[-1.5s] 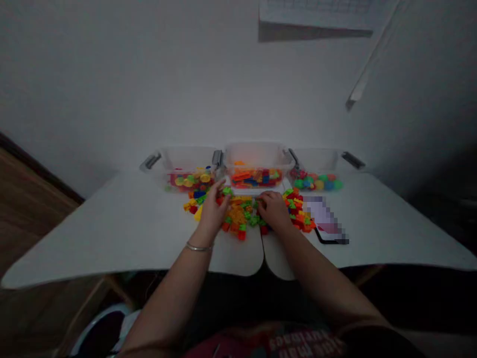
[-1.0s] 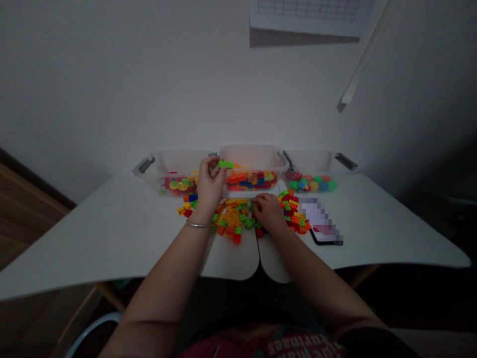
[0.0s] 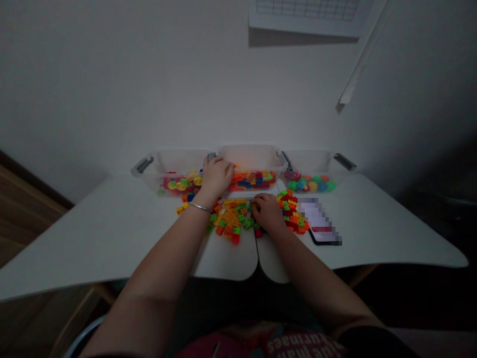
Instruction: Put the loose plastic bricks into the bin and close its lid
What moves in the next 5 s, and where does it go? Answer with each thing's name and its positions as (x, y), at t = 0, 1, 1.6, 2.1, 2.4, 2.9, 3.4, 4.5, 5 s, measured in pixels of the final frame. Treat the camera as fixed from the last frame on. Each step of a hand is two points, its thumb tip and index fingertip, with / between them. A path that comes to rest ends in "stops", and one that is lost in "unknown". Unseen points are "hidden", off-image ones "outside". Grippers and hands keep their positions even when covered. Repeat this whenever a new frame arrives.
large yellow brick: hidden hidden hidden hidden hidden (241, 164) (257, 164) hidden hidden
left hand: (232, 166)/(234, 168) (219, 202)/(219, 201) (217, 201)/(218, 201) (217, 200)/(219, 199) (216, 200)/(218, 199) (216, 200)/(218, 199) (216, 200)/(219, 199) (216, 195)/(213, 185) (214, 192)/(212, 186)
right hand: (254, 205)/(250, 204) (235, 209)/(229, 208) (229, 199)/(230, 202) (227, 199)/(229, 203) (229, 199)/(229, 202) (249, 165)/(245, 163) (266, 161)/(264, 162) (228, 172)/(225, 171) (210, 193)/(215, 191)

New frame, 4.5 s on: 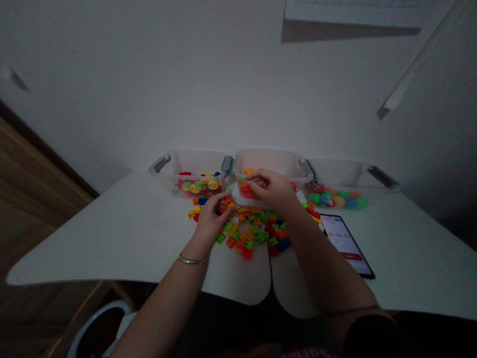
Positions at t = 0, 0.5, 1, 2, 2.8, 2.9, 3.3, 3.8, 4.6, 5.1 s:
small yellow brick: hidden hidden (236, 198) (282, 171) hidden hidden hidden hidden hidden hidden
small orange brick: hidden hidden hidden (226, 207) (228, 204) (228, 203) (227, 202) (228, 202) (281, 163) (280, 171)
left hand: (232, 206)/(229, 195) (229, 204)/(227, 197) (228, 205)/(231, 200) (231, 206)/(231, 202) (231, 207)/(229, 199) (230, 207)/(228, 197) (227, 206)/(226, 199) (227, 205)/(227, 199) (237, 214)/(244, 209) (227, 210)/(225, 200)
right hand: (248, 183)/(245, 182) (224, 204)/(230, 202) (232, 203)/(232, 200) (281, 170)/(281, 166) (273, 165)/(270, 164) (265, 169)/(260, 171) (226, 204)/(225, 197) (225, 205)/(230, 201) (281, 164)/(282, 166) (281, 169)/(282, 172)

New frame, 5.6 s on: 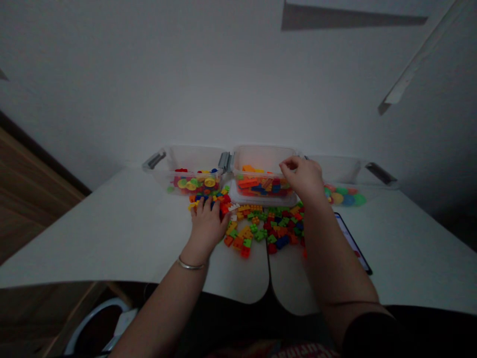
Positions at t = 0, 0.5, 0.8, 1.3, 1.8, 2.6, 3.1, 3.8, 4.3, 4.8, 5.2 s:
small yellow brick: hidden hidden hidden hidden (240, 207) (278, 162) (280, 173) hidden hidden hidden hidden
left hand: (227, 212)/(219, 202) (226, 211)/(222, 203) (224, 209)/(225, 205) (220, 209)/(216, 196) (223, 212)/(215, 200) (223, 212)/(215, 200) (219, 208)/(208, 197) (217, 209)/(206, 198) (219, 209)/(211, 199) (221, 210)/(215, 198) (221, 211)/(215, 200)
right hand: (282, 164)/(281, 167) (245, 188)/(242, 187) (242, 208)/(238, 208) (240, 211)/(239, 212) (243, 211)/(239, 210) (279, 163)/(280, 158) (282, 168)/(282, 173) (259, 180)/(257, 180) (241, 202)/(240, 203) (238, 211)/(238, 207) (236, 212)/(238, 206)

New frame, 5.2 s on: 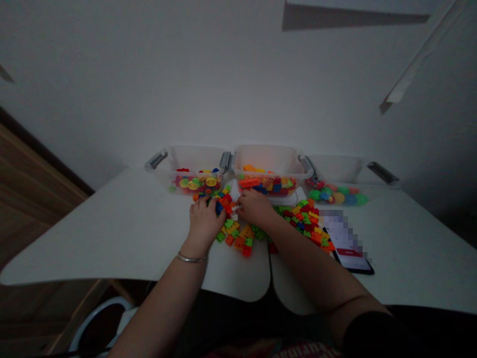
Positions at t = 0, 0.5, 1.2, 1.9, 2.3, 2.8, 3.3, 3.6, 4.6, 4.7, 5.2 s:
white brick: (236, 208) (236, 206) (275, 159) (276, 173) (281, 169) hidden hidden hidden hidden hidden hidden
left hand: (222, 209)/(216, 199) (221, 209)/(216, 198) (222, 208)/(219, 199) (224, 207)/(225, 200) (224, 207)/(223, 199) (217, 207)/(210, 197) (216, 209)/(209, 198) (217, 209)/(210, 198) (223, 207)/(224, 200) (224, 208)/(226, 202) (226, 209)/(229, 204)
right hand: (236, 210)/(238, 205) (237, 209)/(238, 202) (275, 164)/(275, 158) (280, 167)/(277, 168) (276, 166)/(275, 164) (240, 188)/(234, 184) (233, 210)/(220, 201) (232, 206)/(229, 205) (280, 163)/(273, 162) (287, 160)/(280, 159) (272, 170)/(272, 177)

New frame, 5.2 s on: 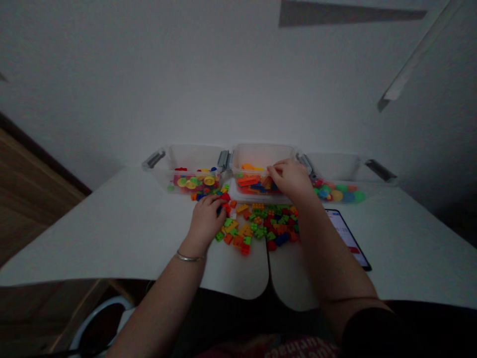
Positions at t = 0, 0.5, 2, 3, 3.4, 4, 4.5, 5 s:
long yellow brick: (241, 208) (241, 208) (240, 209) (269, 160) (275, 163) (271, 167) hidden hidden
left hand: (224, 208)/(227, 202) (222, 206)/(224, 200) (217, 206)/(218, 201) (218, 206)/(219, 201) (220, 207)/(221, 203) (220, 207)/(222, 204) (214, 206)/(211, 194) (215, 208)/(209, 196)
right hand: (269, 168)/(269, 175) (267, 163)/(262, 157) (240, 206)/(240, 208) (269, 163)/(268, 158) (275, 164)/(277, 164) (273, 166)/(270, 169) (266, 163)/(262, 151) (235, 204)/(230, 203)

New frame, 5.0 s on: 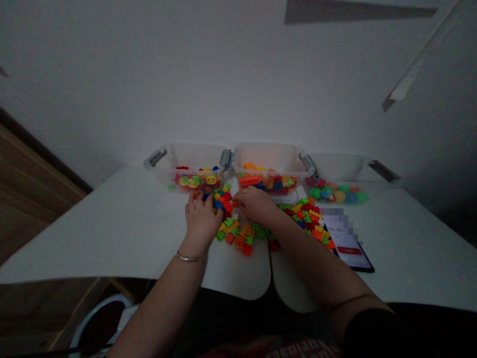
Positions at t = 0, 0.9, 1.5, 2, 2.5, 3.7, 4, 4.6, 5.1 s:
small orange brick: (235, 204) (241, 207) (257, 168) (287, 158) hidden hidden hidden hidden hidden
red-orange brick: (228, 208) (228, 208) (228, 208) (228, 208) (228, 208) (229, 207) (237, 206) (237, 206) (243, 184)
right hand: (239, 204)/(234, 203) (241, 207)/(240, 206) (256, 172)/(255, 165) (288, 158)/(288, 155) (284, 165)/(283, 163) (236, 209)/(230, 209) (240, 208)/(241, 209) (237, 210)/(244, 206) (250, 188)/(249, 184)

